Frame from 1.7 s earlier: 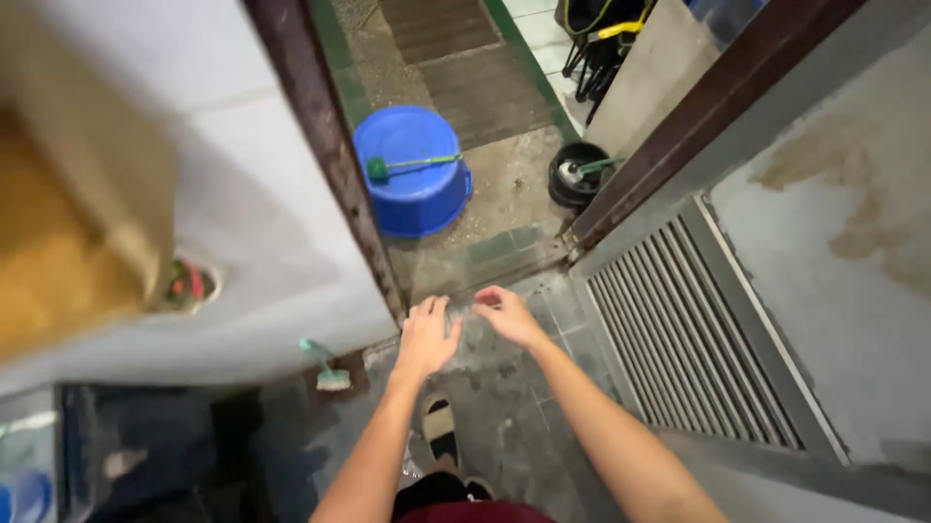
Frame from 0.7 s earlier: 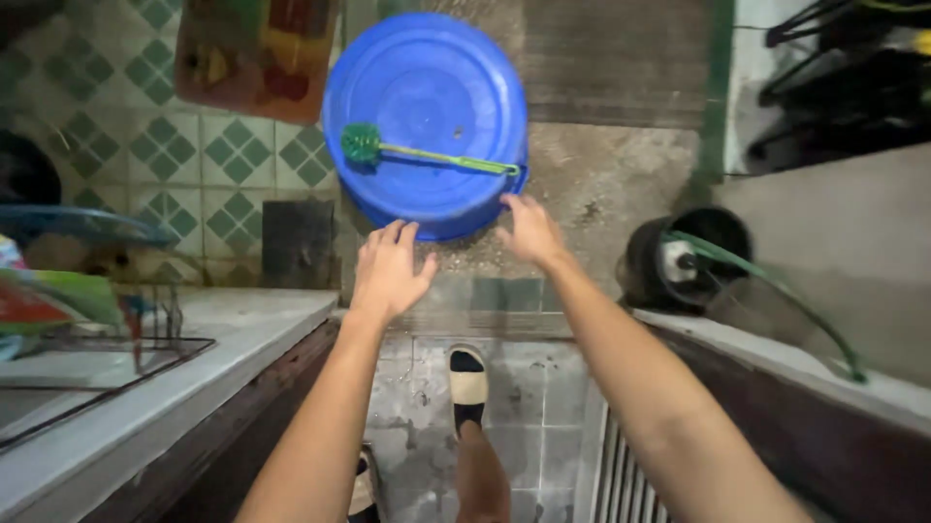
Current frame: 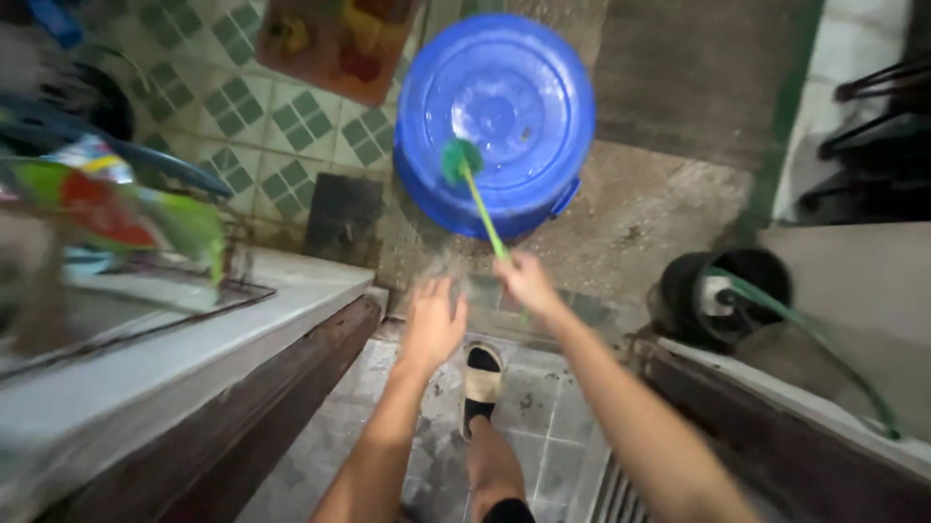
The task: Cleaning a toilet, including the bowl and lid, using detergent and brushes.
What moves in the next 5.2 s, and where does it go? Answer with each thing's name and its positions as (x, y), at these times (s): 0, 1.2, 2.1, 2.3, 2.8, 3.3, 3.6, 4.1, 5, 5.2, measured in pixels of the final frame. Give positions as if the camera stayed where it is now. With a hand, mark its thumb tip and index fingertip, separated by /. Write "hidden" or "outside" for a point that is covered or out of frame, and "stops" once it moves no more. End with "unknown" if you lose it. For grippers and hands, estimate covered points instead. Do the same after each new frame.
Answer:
green toilet brush: (482, 211) outside outside outside outside outside outside outside outside outside
left hand: (463, 300)/(452, 279) outside outside outside outside outside outside outside outside outside
right hand: (496, 262)/(499, 272) outside outside outside outside outside outside outside outside outside

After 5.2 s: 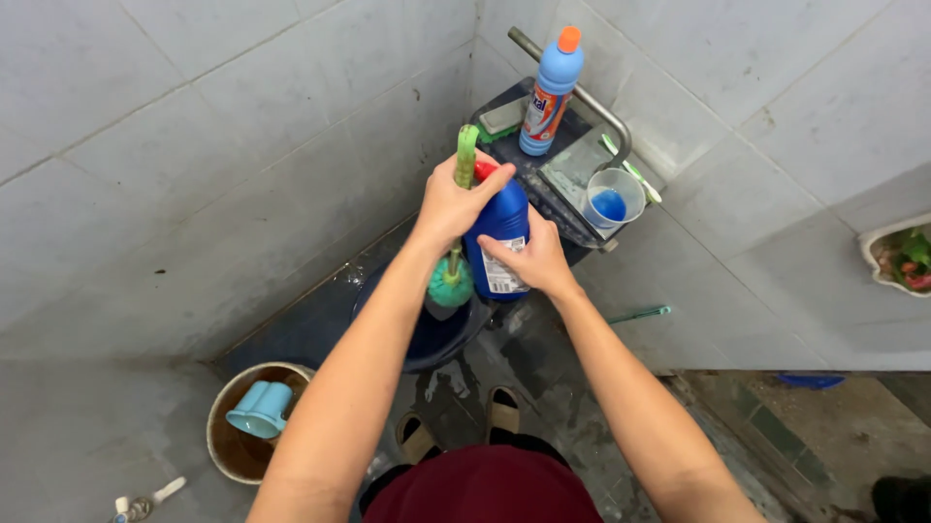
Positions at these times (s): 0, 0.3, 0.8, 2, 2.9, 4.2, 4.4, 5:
green toilet brush: (458, 221) (468, 227) (467, 224) (521, 223) (574, 268) (460, 266) (460, 268) (468, 264)
dark blue cleaner bottle with red cap: (500, 235) (509, 239) (552, 149) (552, 111) stops
dark blue toilet lid: (466, 223) (466, 223) (466, 223) (466, 223) (471, 207) (398, 309) (400, 310) (398, 295)
left hand: (509, 174)/(499, 170) (512, 194)/(519, 173) (489, 175)/(494, 182) (540, 221)/(531, 200) (518, 205)/(494, 217) (365, 361)/(360, 379) (366, 364)/(364, 383) (365, 356)/(354, 374)
right hand: (483, 243)/(497, 208) (497, 247)/(504, 216) (532, 153)/(553, 127) (537, 192)/(523, 207) (565, 267)/(568, 266) (460, 273)/(459, 262) (462, 273)/(461, 262) (472, 276)/(473, 260)

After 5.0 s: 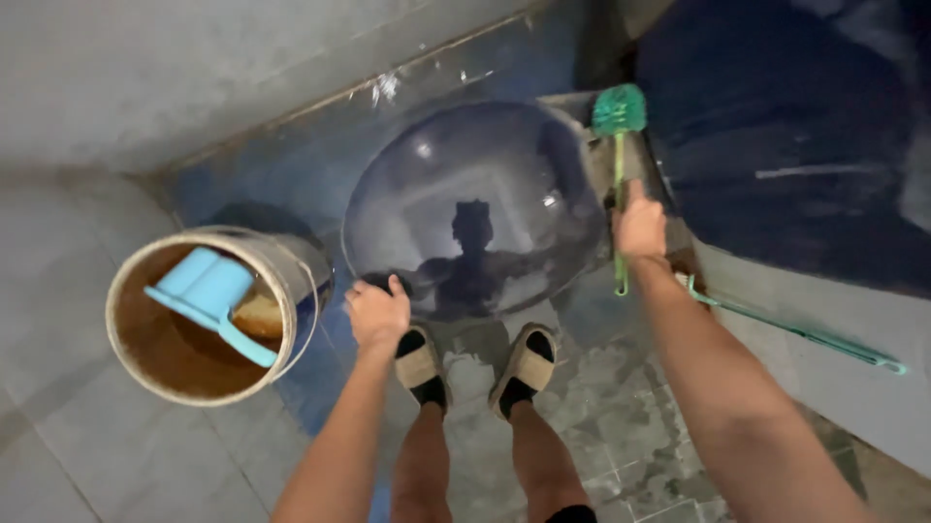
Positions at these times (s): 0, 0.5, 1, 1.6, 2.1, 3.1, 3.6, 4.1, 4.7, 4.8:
green toilet brush: (620, 189) (633, 166) stops
green and white toothbrush: outside outside outside hidden (177, 427) outside (349, 414) (617, 290) (676, 279) (643, 264)
left hand: (398, 274)/(371, 291) outside outside outside (159, 443)/(151, 425) outside outside (471, 503)/(457, 468) (676, 329)/(672, 321) (615, 327)/(614, 320)
right hand: (614, 210)/(630, 184) outside outside unknown

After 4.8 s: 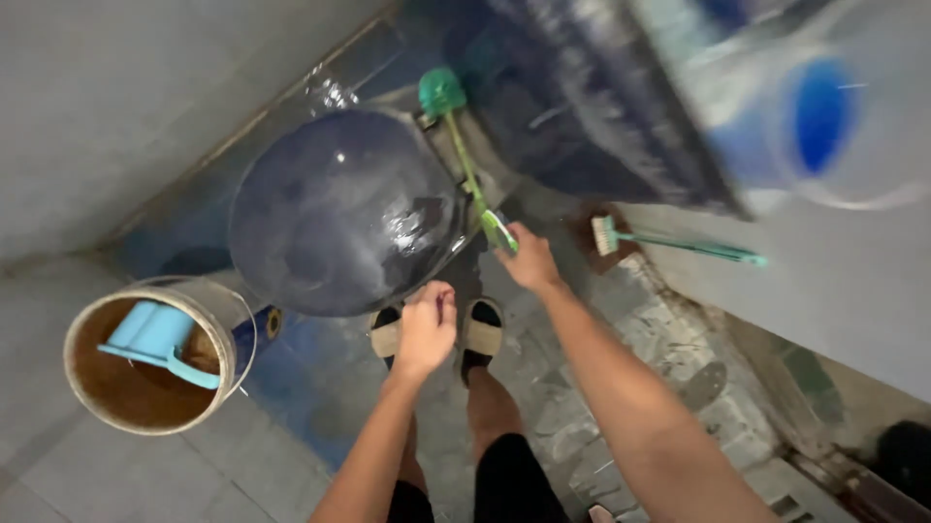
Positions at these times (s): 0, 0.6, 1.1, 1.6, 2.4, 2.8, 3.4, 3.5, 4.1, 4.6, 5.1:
green toilet brush: (465, 160) (566, 281) (668, 321) (700, 302) (663, 332) stops
green and white toothbrush: (500, 232) (616, 326) (671, 309) (718, 298) (743, 368) (710, 352) (888, 302) outside (927, 450) outside outside
clear plastic cup of blue detergent: (841, 109) (841, 109) (841, 109) (841, 109) (841, 109) (841, 109) (820, 211) (808, 202) (784, 425) outside outside
left hand: (451, 297)/(451, 291) (513, 318)/(513, 314) (595, 343)/(592, 342) (585, 340)/(581, 338) (697, 406)/(674, 400) (677, 382)/(663, 370) (787, 224)/(729, 231) (769, 208)/(720, 212) (752, 417)/(732, 340) outside/(444, 478) outside/(301, 457)
right hand: (498, 252)/(508, 232) (605, 339)/(609, 330) (669, 331)/(679, 332) (730, 323)/(728, 302) (751, 364)/(748, 359) (733, 376)/(738, 380) (880, 359)/(874, 324) outside/(930, 332) outside outside outside

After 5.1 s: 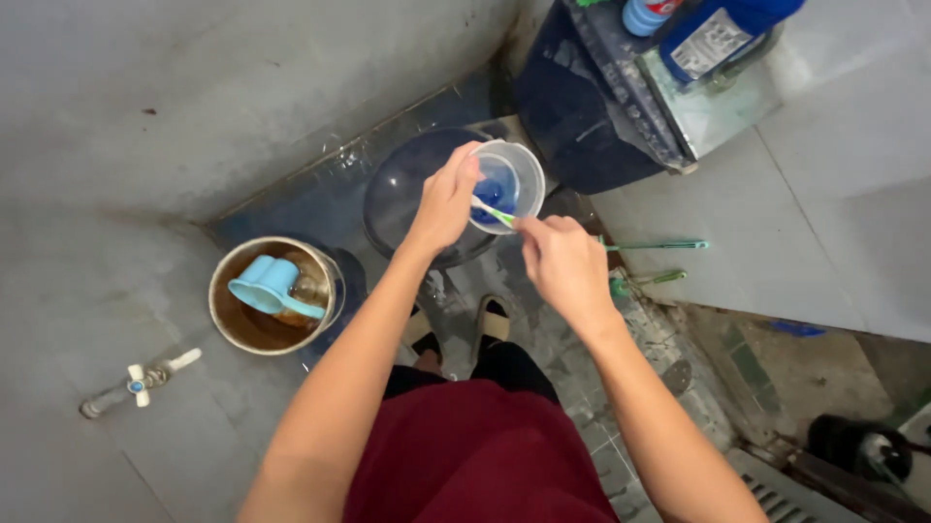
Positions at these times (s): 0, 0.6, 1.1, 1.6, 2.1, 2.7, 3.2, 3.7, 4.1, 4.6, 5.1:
green and white toothbrush: (498, 215) (444, 200) (444, 175) (431, 172) (431, 190) (426, 135) (388, 170) (442, 152) (423, 184) (415, 169) (408, 161)
clear plastic cup of blue detergent: (500, 187) (409, 188) (382, 193) (379, 189) (362, 190) (359, 191) (360, 193) (365, 192) (363, 210) (354, 224) (350, 223)
left hand: (472, 158)/(480, 144) (388, 186)/(389, 180) (363, 198)/(363, 192) (358, 195)/(360, 189) (344, 198)/(346, 190) (341, 199)/(341, 193) (341, 200)/(342, 192) (345, 200)/(347, 193) (340, 220)/(342, 214) (330, 225)/(336, 220) (324, 217)/(339, 211)
right hand: (530, 235)/(521, 222) (454, 212)/(450, 205) (452, 192)/(447, 185) (450, 191)/(449, 192) (452, 201)/(445, 194) (436, 157)/(433, 157) (420, 173)/(413, 168) (455, 169)/(450, 166) (444, 195)/(437, 191) (424, 182)/(420, 179) (422, 172)/(419, 166)

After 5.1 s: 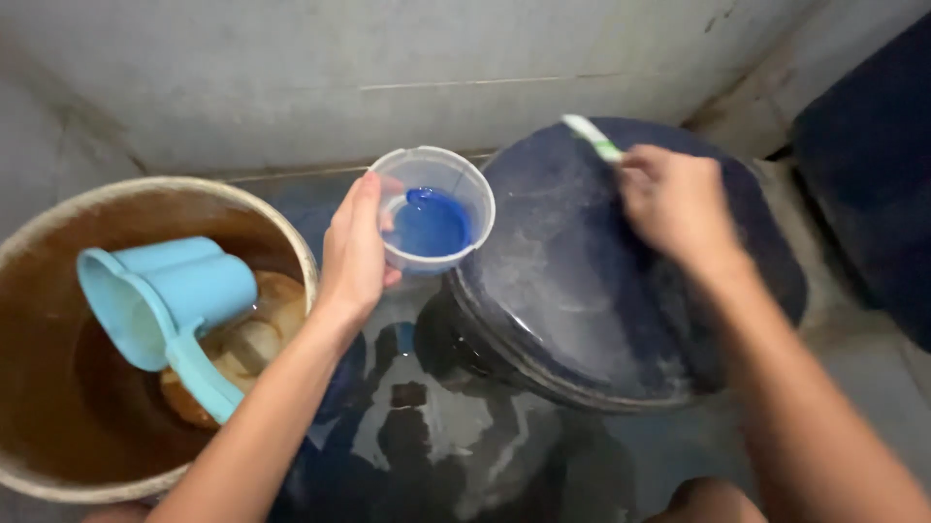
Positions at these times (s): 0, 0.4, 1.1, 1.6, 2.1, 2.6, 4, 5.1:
green and white toothbrush: (601, 144) (583, 150) (654, 209) (653, 175) (586, 203) (655, 247) (576, 285) (616, 264)
clear plastic cup of blue detergent: (429, 209) (432, 201) (470, 214) (481, 207) (478, 198) (474, 195) (481, 198) (479, 207)
left hand: (364, 177)/(402, 191) (363, 174)/(401, 188) (416, 180)/(443, 195) (434, 171)/(457, 184) (431, 173)/(453, 182) (430, 165)/(449, 179) (435, 166)/(455, 181) (431, 175)/(446, 190)
right hand: (621, 178)/(617, 166) (604, 182)/(607, 177) (653, 237)/(650, 221) (656, 206)/(655, 194) (624, 236)/(619, 228) (686, 278)/(676, 267) (622, 332)/(612, 309) (632, 302)/(631, 287)

